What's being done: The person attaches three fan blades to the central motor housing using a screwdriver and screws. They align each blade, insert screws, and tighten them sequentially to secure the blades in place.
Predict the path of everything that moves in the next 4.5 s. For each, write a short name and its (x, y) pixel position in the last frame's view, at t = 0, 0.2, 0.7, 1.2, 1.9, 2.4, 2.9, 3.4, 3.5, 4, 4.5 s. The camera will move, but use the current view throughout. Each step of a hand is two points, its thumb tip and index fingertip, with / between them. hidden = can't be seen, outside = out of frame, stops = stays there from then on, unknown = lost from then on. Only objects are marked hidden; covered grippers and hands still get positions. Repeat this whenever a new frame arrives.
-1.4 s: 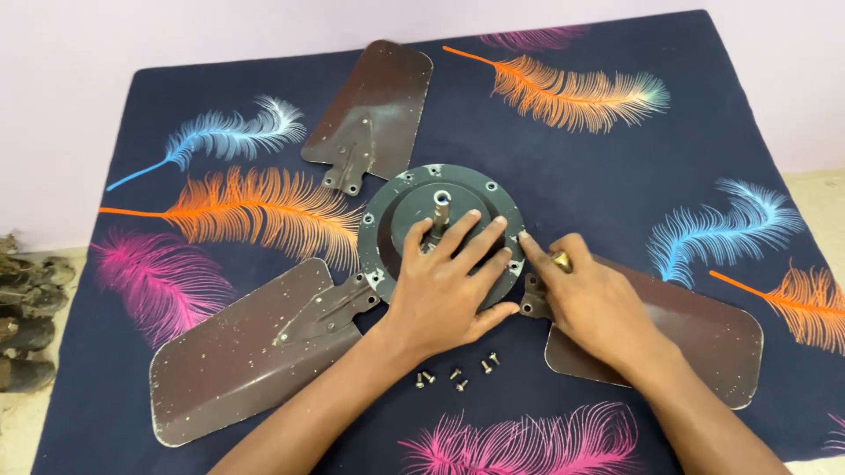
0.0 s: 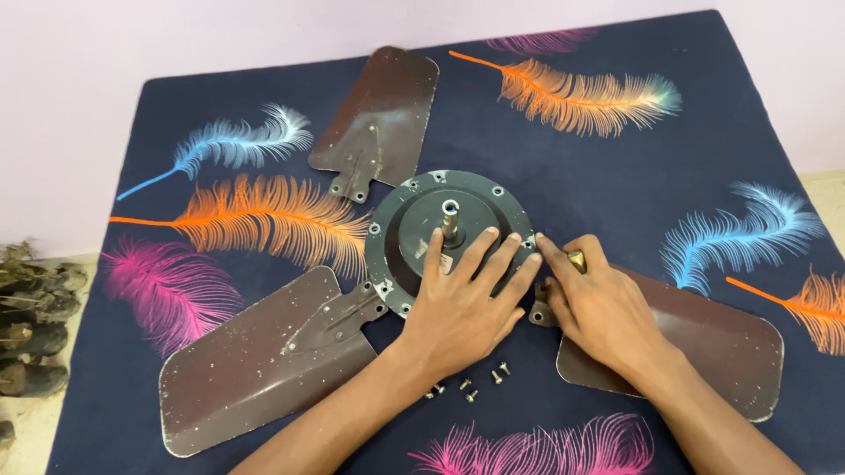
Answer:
brown metal fan blade: (667, 340) (667, 340) (667, 340) (667, 340) (675, 345) (671, 328) (652, 293) stops
yellow-handled screwdriver: (576, 260) (570, 264) (564, 266) (556, 301) (593, 273) hidden hidden hidden hidden hidden hidden
small silver screw: (504, 368) (504, 368) (504, 368) (504, 368) (504, 368) (504, 368) (504, 368) (504, 368) (504, 368) (505, 366) (568, 261)
right hand: (549, 288)/(542, 237) (556, 296)/(537, 238) (550, 297)/(530, 232) (557, 332)/(525, 276) (545, 332)/(548, 259) (551, 316)/(554, 255) (541, 287)/(543, 236) (541, 286)/(546, 237) (546, 289)/(552, 258) (527, 388)/(510, 368) (572, 274)/(575, 259)

